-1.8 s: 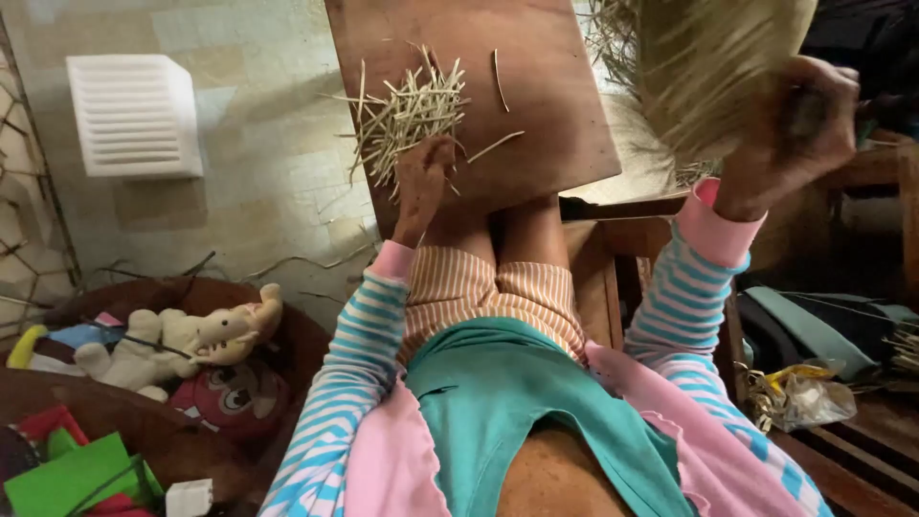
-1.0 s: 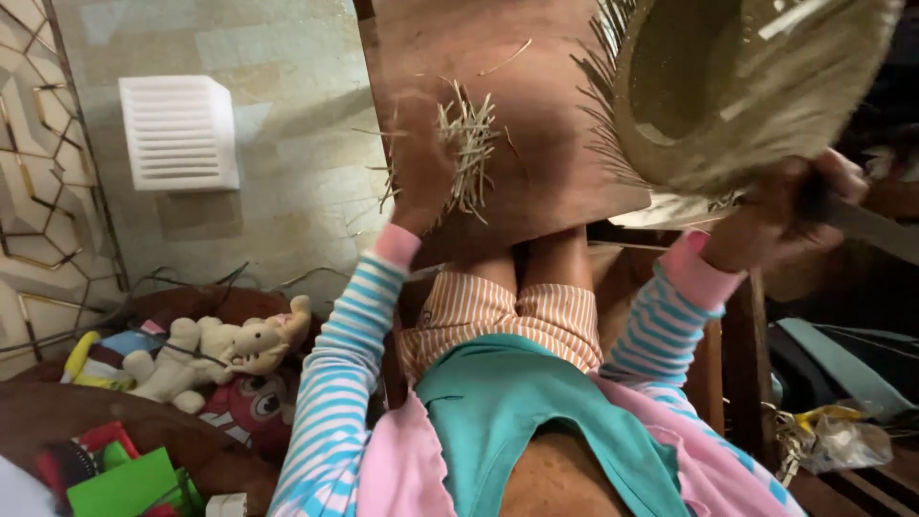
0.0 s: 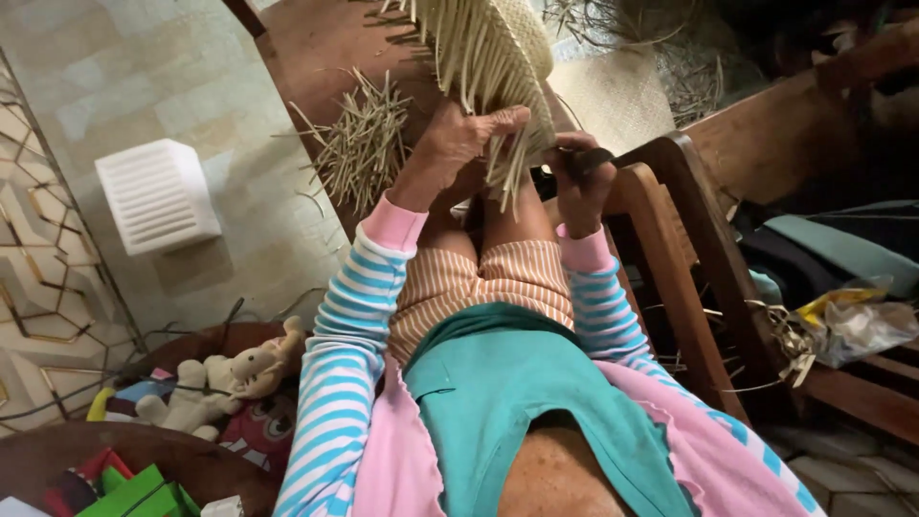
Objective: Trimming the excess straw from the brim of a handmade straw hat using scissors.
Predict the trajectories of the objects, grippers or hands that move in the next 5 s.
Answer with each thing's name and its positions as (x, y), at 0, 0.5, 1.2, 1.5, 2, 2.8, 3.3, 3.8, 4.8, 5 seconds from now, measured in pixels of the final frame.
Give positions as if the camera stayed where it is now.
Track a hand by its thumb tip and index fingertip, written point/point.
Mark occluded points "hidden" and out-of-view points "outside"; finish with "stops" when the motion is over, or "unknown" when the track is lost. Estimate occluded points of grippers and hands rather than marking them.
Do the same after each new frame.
woven straw hat: (488, 65) (475, 58) (480, 55) (483, 58) (486, 67) (480, 79) (483, 69) (507, 88) (447, 72) (465, 68)
black-handled knife: (589, 161) (633, 142) (607, 150) (607, 152) (629, 157) hidden hidden hidden hidden hidden
metal scissors: hidden hidden (603, 256) (603, 256) (603, 256) (605, 236) (606, 228) (584, 171) (543, 156) (533, 153)
left hand: (490, 105)/(523, 121) (510, 145)/(477, 149) (516, 143)/(497, 139) (521, 144)/(503, 132) (532, 139)/(514, 128) (518, 165)/(522, 140) (487, 139)/(509, 127) (515, 150)/(540, 134) (529, 124)/(524, 102) (538, 115)/(537, 92)
right hand: (549, 151)/(557, 143) (638, 160)/(599, 157) (611, 185)/(576, 178) (615, 182)/(570, 180) (636, 184)/(601, 165) (587, 245)/(598, 223) (590, 240)/(600, 229) (590, 173)/(592, 119) (562, 140)/(545, 109) (551, 132)/(539, 116)

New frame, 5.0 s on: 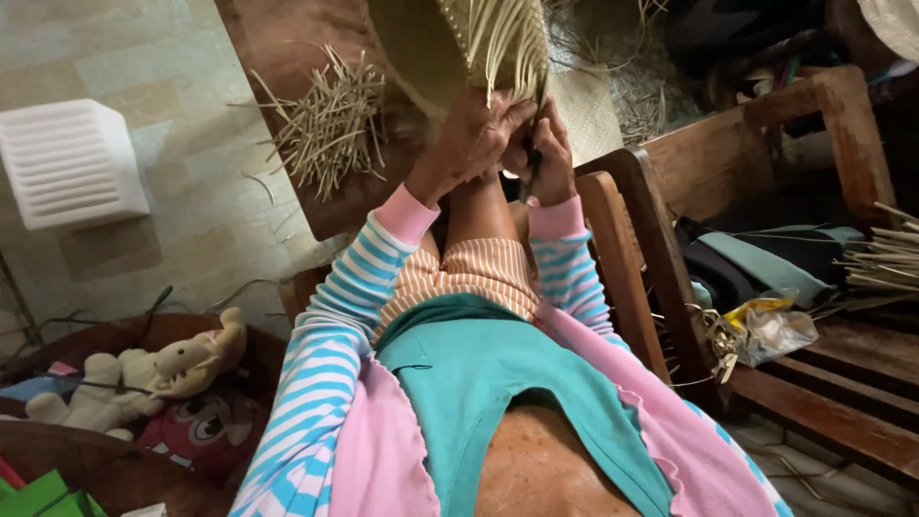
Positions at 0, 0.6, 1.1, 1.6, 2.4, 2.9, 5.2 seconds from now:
woven straw hat: (462, 50) (452, 50) (438, 49) stops
metal scissors: (534, 136) (529, 138) (505, 129) (507, 130) (506, 133) (510, 130) (514, 142)
left hand: (531, 105)/(530, 83) (493, 104)/(508, 87) (488, 115)/(490, 114) (498, 105)/(478, 120) (493, 124)/(501, 110) (502, 129)/(498, 106) (487, 125)/(493, 120)
right hand: (539, 125)/(530, 108) (536, 131)/(522, 90) (517, 122)/(506, 98) (518, 131)/(499, 107) (514, 132)/(505, 105) (521, 138)/(503, 97) (519, 142)/(498, 111)

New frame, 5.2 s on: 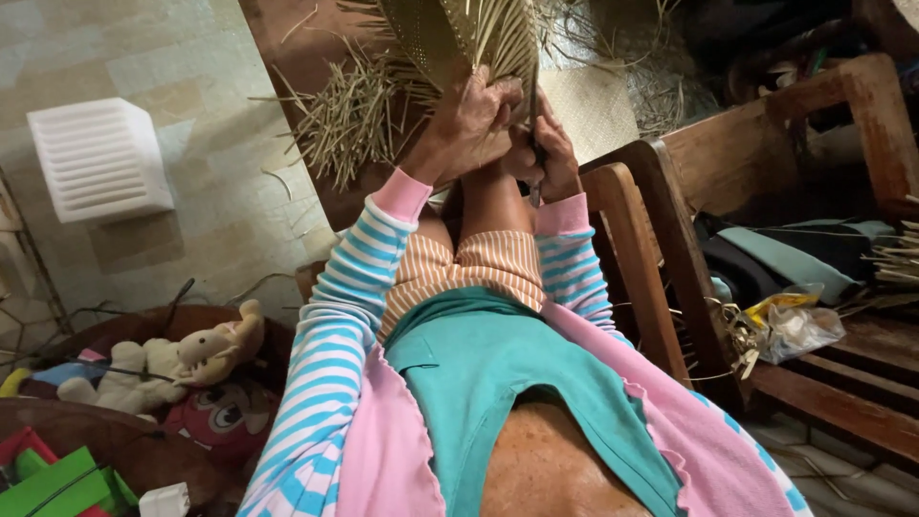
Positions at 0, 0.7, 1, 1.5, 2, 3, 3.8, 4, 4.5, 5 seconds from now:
woven straw hat: (462, 40) (462, 48) (461, 50) (462, 55) (469, 61) (468, 53) (464, 55) (465, 55) stops
metal scissors: (534, 122) (535, 122) (534, 121) (530, 126) (533, 133) (542, 121) (541, 118) (543, 118) (555, 123) (543, 120)
left hand: (505, 115)/(511, 110) (509, 125)/(513, 105) (512, 116)/(518, 100) (522, 108)/(520, 112) (437, 93)/(431, 82) (516, 118)/(520, 96) (513, 131)/(522, 104) (511, 120)/(518, 110) (507, 92)/(514, 104) (513, 140)/(517, 99)
right hand: (538, 128)/(516, 98) (537, 118)/(529, 92) (539, 120)/(538, 88) (531, 126)/(525, 112) (530, 121)/(524, 96) (547, 123)/(534, 96) (546, 122)/(538, 90) (551, 129)/(532, 96) (564, 128)/(543, 76) (552, 126)/(537, 83)

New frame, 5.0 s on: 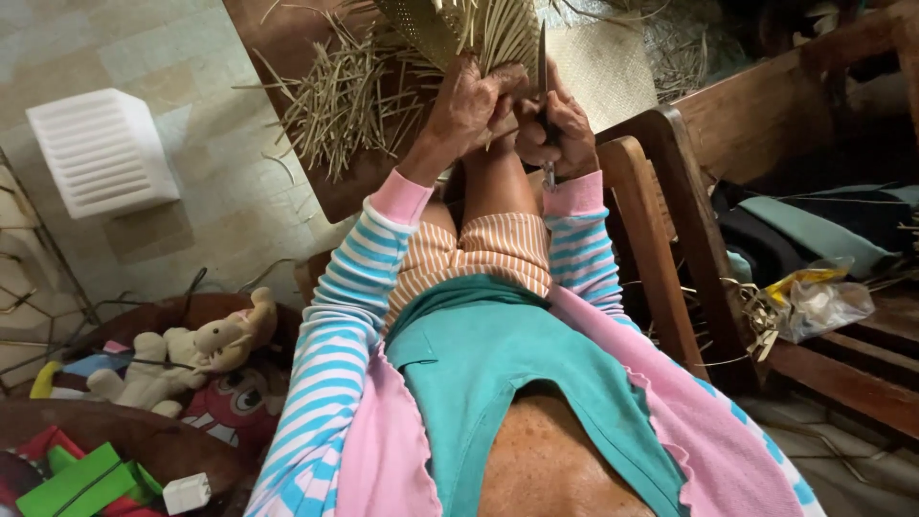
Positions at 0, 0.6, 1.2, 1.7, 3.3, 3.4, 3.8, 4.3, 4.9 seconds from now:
woven straw hat: (459, 33) (471, 29) (468, 27) (469, 25) (471, 8) (470, 11) (470, 13) (465, 17) (475, 15)
left hand: (515, 117)/(518, 71) (536, 91)/(525, 108) (525, 92)/(532, 96) (502, 88)/(508, 77) (494, 64)/(518, 52) (523, 62)/(530, 73) (519, 88)/(528, 81) (532, 76)/(529, 80) (515, 93)/(524, 90)
right hand: (553, 107)/(535, 58) (556, 100)/(552, 62) (545, 105)/(540, 81) (547, 112)/(532, 72) (544, 108)/(534, 74) (555, 104)/(540, 66) (550, 87)/(537, 60) (545, 89)/(539, 62) (549, 103)/(535, 56)

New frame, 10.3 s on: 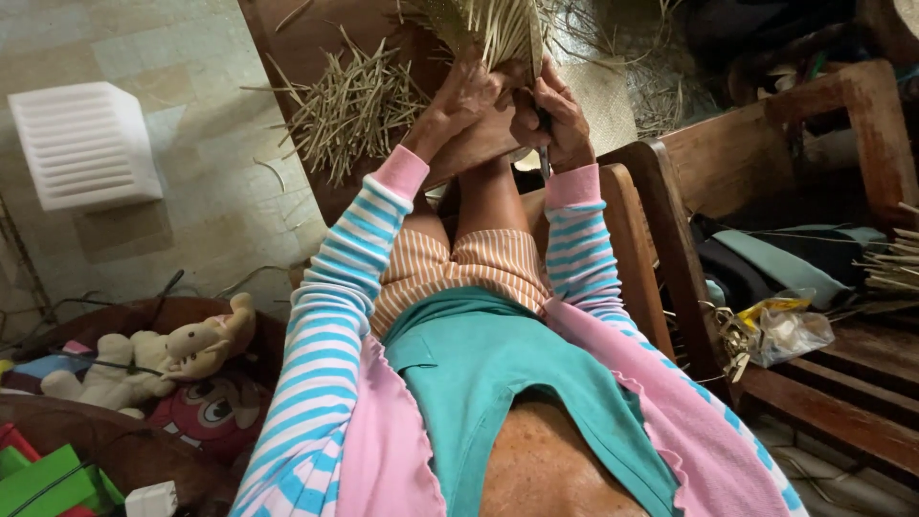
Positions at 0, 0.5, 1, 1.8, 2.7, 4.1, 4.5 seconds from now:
woven straw hat: (482, 29) (481, 29) (479, 36) outside outside (493, 5) (493, 11)
metal scissors: (540, 93) (539, 94) (529, 97) (541, 67) (537, 74) stops
left hand: (458, 93)/(467, 54) (505, 82)/(519, 81) (508, 81)/(509, 86) (516, 43)/(494, 71) (510, 69)/(497, 58) (510, 84)/(515, 65) (506, 92)/(502, 90)
right hand: (537, 91)/(526, 58) (541, 89)/(536, 69) (528, 93)/(516, 70) (547, 67)/(530, 24) (538, 61)/(524, 41) (541, 81)/(530, 51) (541, 75)/(530, 54)

